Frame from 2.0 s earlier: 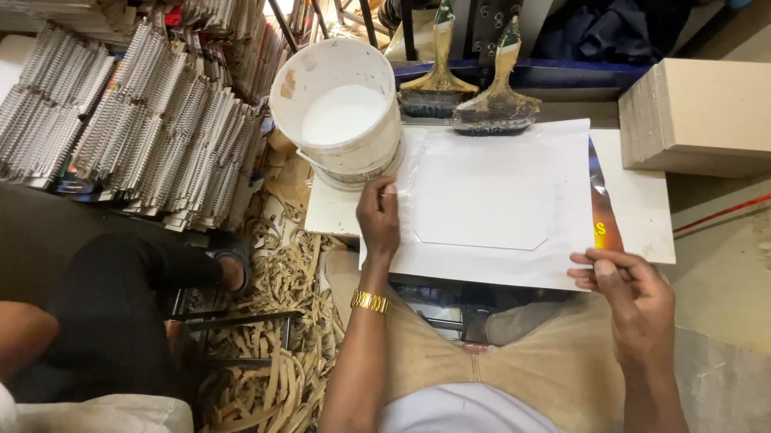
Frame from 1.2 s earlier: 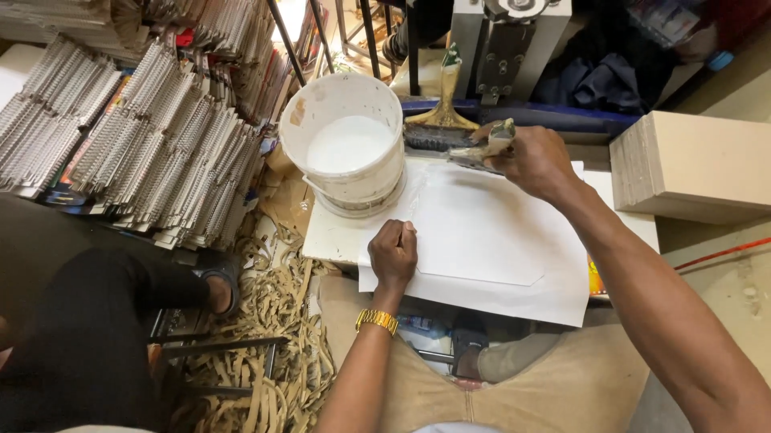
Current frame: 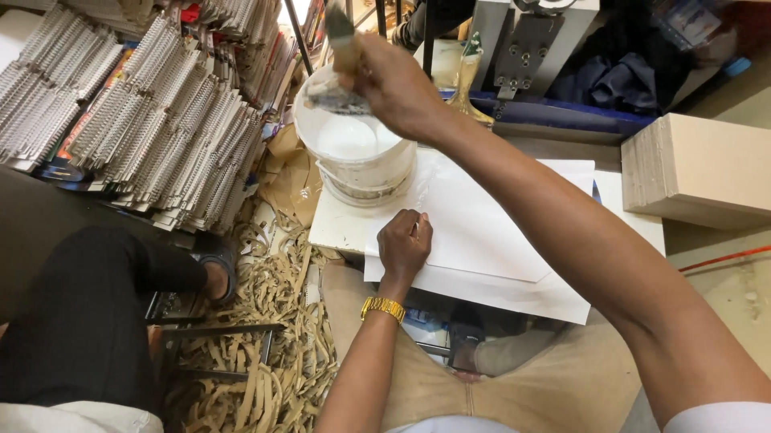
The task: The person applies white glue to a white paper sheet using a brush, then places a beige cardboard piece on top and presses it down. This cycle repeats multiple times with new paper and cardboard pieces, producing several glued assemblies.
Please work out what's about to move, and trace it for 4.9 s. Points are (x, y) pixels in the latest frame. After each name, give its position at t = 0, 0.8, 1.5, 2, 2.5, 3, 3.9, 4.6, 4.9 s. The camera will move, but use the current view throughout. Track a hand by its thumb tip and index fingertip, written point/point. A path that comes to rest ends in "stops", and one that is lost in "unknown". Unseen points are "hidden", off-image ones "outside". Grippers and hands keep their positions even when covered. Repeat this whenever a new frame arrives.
wide glue brush with green-tipped wooden handle: (342, 75) (520, 172) (474, 192) (556, 195) (584, 192) (592, 191) (484, 277) (445, 239) (474, 229)
left hand: (422, 218)/(420, 230) (424, 217)/(424, 226) (416, 215)/(421, 224) (420, 214)/(421, 232) (421, 213)/(420, 234) (422, 207)/(428, 226) (397, 203)/(413, 222) (369, 207)/(396, 219) (363, 208)/(392, 219)
right hand: (345, 82)/(347, 78) (523, 161)/(526, 155) (465, 199)/(472, 181) (543, 193)/(571, 190) (578, 195)/(600, 190) (574, 188)/(593, 174) (476, 295)/(471, 272) (438, 256)/(430, 241) (462, 242)/(462, 226)

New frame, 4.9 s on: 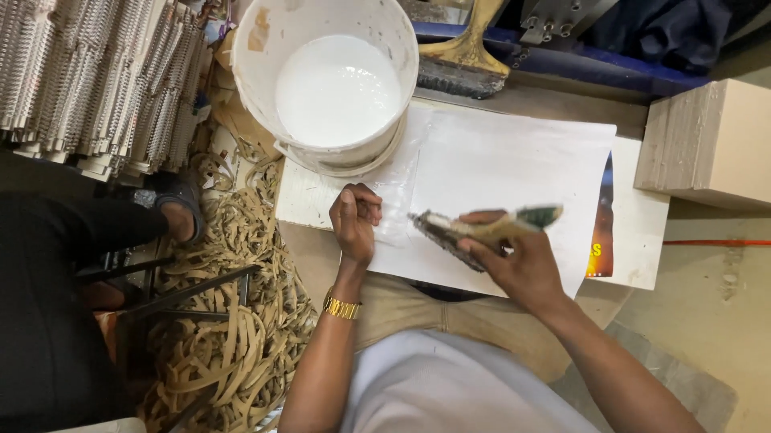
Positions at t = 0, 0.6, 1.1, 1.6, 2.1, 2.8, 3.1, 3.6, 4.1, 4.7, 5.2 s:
wide glue brush with green-tipped wooden handle: (476, 233) (524, 168) (551, 235) (476, 302) (441, 232) (629, 176) (587, 173) (520, 87) (522, 93) stops
left hand: (343, 191)/(377, 202) (362, 190)/(389, 202) (370, 190)/(393, 203) (369, 189)/(393, 203) (351, 190)/(382, 201) (361, 192)/(387, 204) (370, 191)/(395, 204) (381, 192)/(401, 207) (385, 196)/(403, 206) (370, 197)/(392, 205) (452, 253)/(463, 217)
right hand: (460, 244)/(462, 222) (508, 167)/(526, 153) (541, 231)/(559, 225) (474, 306)/(464, 295) (436, 254)/(437, 232) (618, 171)/(634, 165) (581, 179)/(594, 163) (535, 100)/(555, 74) (712, 151)/(737, 169) (735, 182)/(749, 148) outside

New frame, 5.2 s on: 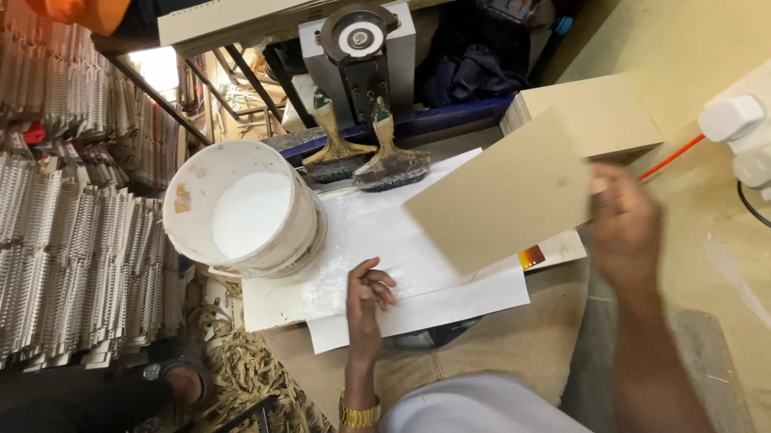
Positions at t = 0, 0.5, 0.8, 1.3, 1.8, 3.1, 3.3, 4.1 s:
beige cardboard piece: (500, 192) (429, 263) (451, 243) (418, 247) (408, 244) stops
left hand: (365, 292)/(377, 262) (371, 291)/(375, 276) (348, 282)/(341, 265) (355, 287)/(349, 261) (354, 284)/(351, 257) stops
right hand: (600, 178)/(588, 172) (491, 264)/(491, 245) (510, 249)/(516, 228) (474, 249)/(477, 232) (461, 246)/(465, 230) (470, 252)/(464, 234) stops

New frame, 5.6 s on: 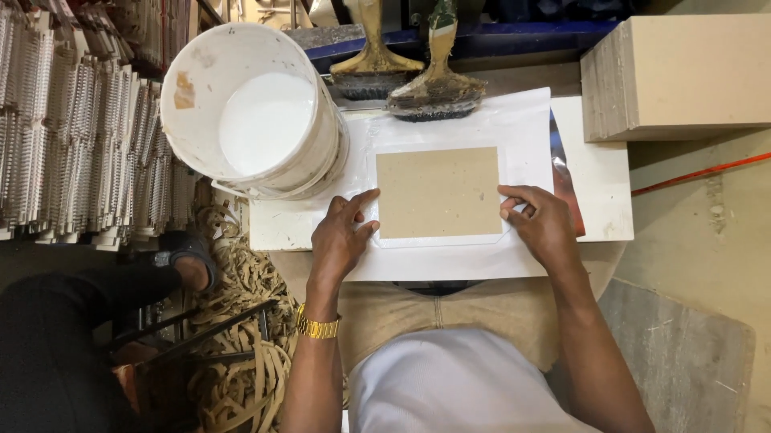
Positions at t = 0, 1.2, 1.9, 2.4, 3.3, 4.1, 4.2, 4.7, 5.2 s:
left hand: (375, 225)/(376, 194) (373, 223)/(374, 194) (373, 225)/(374, 195) (374, 225)/(375, 196) (425, 224)/(418, 200) (411, 230)/(417, 219) (414, 238)/(415, 226) (418, 257)/(416, 225) (412, 243)/(414, 221)
right hand: (505, 213)/(502, 192) (505, 213)/(500, 191) (503, 213)/(499, 191) (504, 213)/(500, 191) (457, 206)/(439, 183) (432, 253)/(429, 225) (433, 251)/(428, 224) (431, 251)/(425, 224) (427, 243)/(426, 229)

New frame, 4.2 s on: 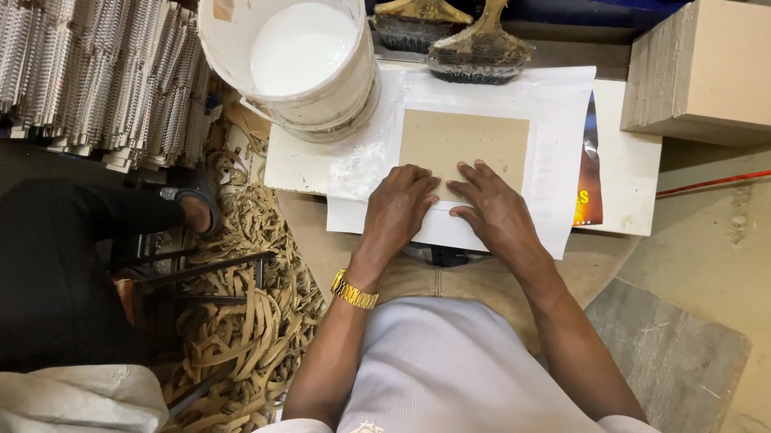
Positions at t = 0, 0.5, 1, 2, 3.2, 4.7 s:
beige cardboard piece: (463, 158) (463, 158) (463, 158) (467, 148) (435, 202) (458, 219)
white paper sheet with clipped corners: (463, 159) (464, 159) (465, 158) (466, 148) (434, 204) (460, 216)
left hand: (434, 197)/(437, 185) (434, 217)/(438, 184) (432, 201)/(437, 179) (438, 225)/(445, 217) (385, 183)/(374, 146) (378, 239)/(373, 199)
right hand: (450, 213)/(449, 187) (448, 214)/(446, 186) (446, 205)/(447, 191) (461, 200)/(464, 197) (436, 263)/(438, 247) (521, 236)/(535, 202)

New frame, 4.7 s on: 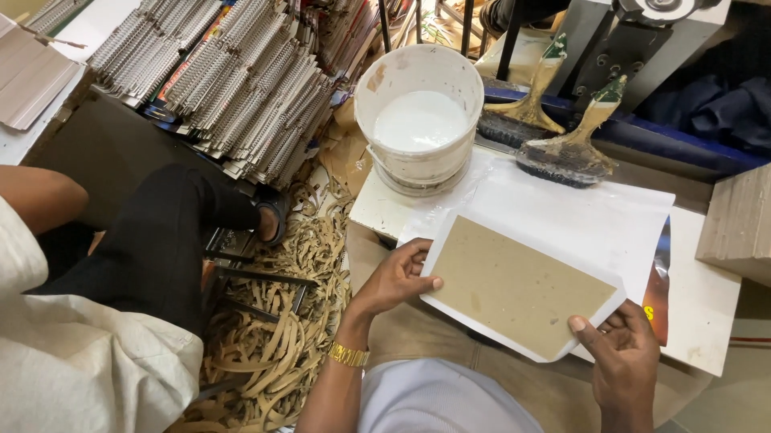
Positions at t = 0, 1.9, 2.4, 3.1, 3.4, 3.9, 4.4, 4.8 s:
wide glue brush with green-tipped wooden handle: (573, 144) (573, 144) (573, 144) (573, 144) (573, 144) (573, 144) (573, 144) (552, 159)
right hand: (577, 321)/(596, 293) (600, 328)/(592, 310) (638, 312)/(590, 267) (623, 351)/(587, 245) (680, 311)/(646, 223) (457, 375)/(421, 301) (577, 179)/(609, 151) (549, 173)/(555, 153)

